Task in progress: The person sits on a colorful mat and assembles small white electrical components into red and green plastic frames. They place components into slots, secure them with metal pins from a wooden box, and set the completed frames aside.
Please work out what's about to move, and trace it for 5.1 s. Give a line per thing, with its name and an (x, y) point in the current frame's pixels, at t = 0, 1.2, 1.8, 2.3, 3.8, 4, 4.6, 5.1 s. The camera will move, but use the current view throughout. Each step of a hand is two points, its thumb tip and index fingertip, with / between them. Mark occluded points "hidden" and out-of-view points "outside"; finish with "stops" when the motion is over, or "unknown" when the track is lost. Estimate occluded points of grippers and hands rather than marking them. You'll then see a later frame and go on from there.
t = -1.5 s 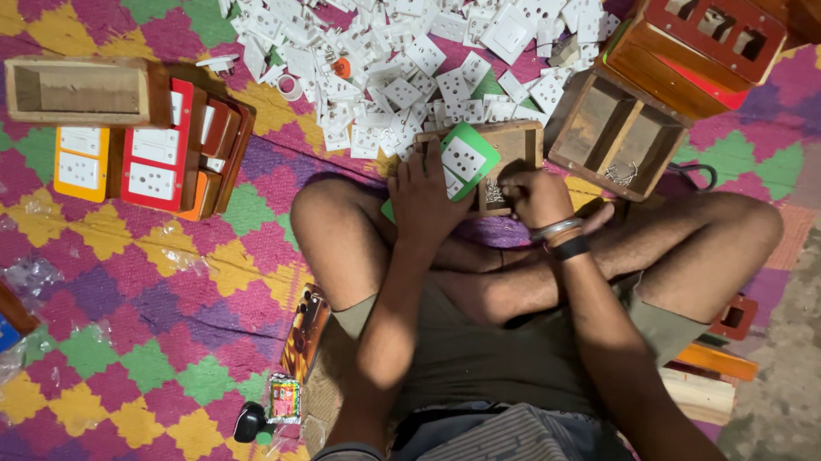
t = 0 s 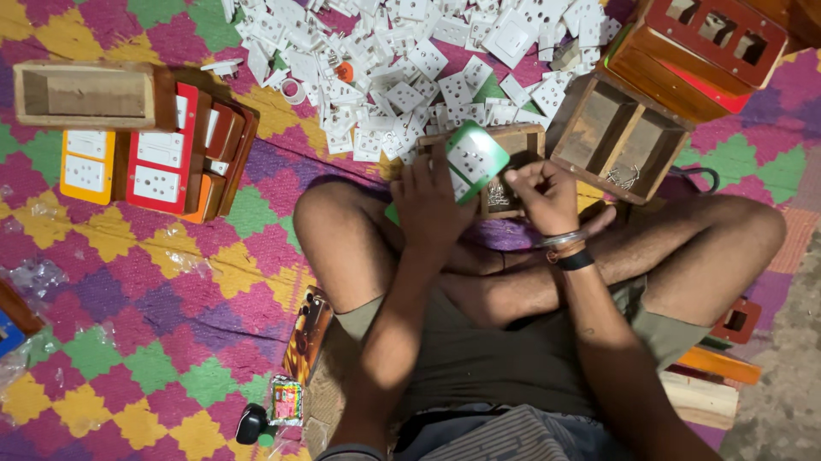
green switchboard plate with white sockets: (452, 173) (447, 180) (446, 179) (468, 194) (402, 163) (405, 162) (410, 164) (422, 165)
left hand: (478, 188)/(437, 139) (470, 195)/(436, 143) (472, 191)/(435, 142) (485, 219)/(480, 155) (399, 169)/(385, 128) (397, 165)/(386, 123) (397, 163)/(395, 123) (404, 168)/(415, 135)
right hand: (506, 177)/(518, 180) (501, 201)/(499, 179) (499, 191)/(500, 182) (512, 179)/(509, 171) (469, 203)/(456, 197) (452, 208)/(441, 201) (445, 220)/(437, 206) (469, 196)/(476, 205)

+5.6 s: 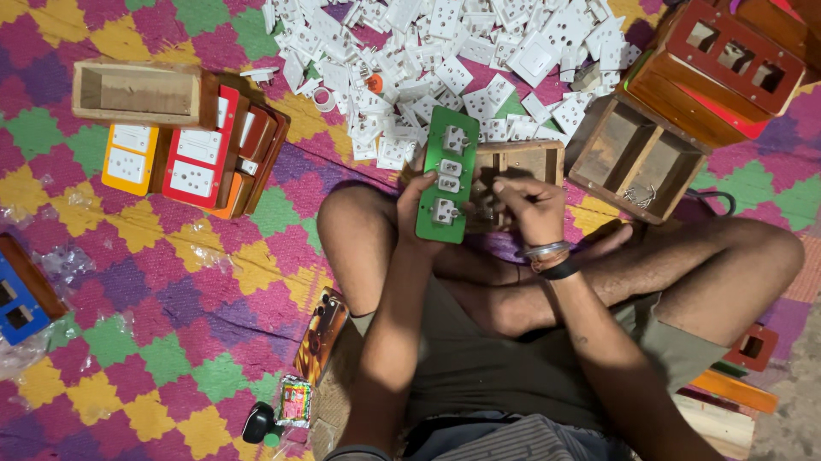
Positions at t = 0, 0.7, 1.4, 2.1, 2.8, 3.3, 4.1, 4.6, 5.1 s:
green switchboard plate with white sockets: (448, 175) (462, 181) (460, 183) (466, 184) (464, 181) (464, 184) (452, 181) stops
left hand: (431, 176)/(455, 151) (447, 183)/(454, 143) (438, 179)/(468, 160) (449, 185)/(454, 146) (442, 181)/(459, 151) (442, 184)/(462, 155) (431, 180)/(464, 166) (436, 178)/(472, 160) (435, 176)/(463, 154)
right hand: (499, 187)/(496, 187) (498, 153)/(496, 152) (487, 155)/(491, 152) (498, 152)/(495, 153) (495, 156)/(495, 142) (494, 161)/(502, 151) (491, 180)/(483, 152) (501, 168)/(490, 160) (497, 161)/(491, 163)

